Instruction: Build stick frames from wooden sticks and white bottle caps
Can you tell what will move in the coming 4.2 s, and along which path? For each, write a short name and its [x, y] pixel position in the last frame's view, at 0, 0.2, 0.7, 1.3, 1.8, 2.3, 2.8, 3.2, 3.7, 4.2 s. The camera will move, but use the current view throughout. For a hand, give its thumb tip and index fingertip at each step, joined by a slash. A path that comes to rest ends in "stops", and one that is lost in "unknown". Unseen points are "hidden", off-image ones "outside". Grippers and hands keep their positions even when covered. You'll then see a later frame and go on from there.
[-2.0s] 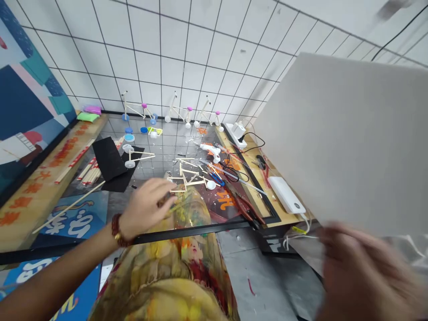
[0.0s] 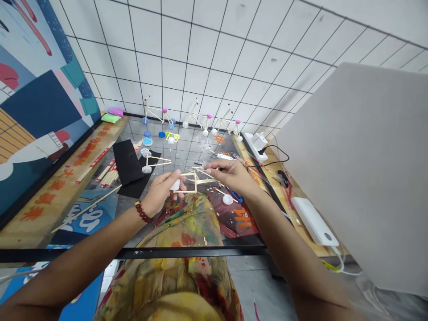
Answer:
wooden stick frame with white bottle cap: [194, 181] [192, 181] [189, 180] [183, 170] [194, 179] [194, 176] [186, 174] [181, 169] stops
left hand: [182, 170]/[185, 180] [183, 172]/[185, 181] [184, 175]/[186, 183] [168, 166]/[176, 171] [176, 174]/[184, 182] [183, 182]/[184, 172] [179, 187]/[179, 165] [176, 184]/[175, 164] stops
right hand: [205, 171]/[204, 170] [198, 176]/[196, 174] [196, 175]/[195, 174] [246, 204]/[247, 205] [204, 176]/[202, 179] [199, 174]/[202, 177] [191, 172]/[191, 173] [191, 177]/[191, 172] [181, 171]/[183, 168] [182, 170]/[183, 167]

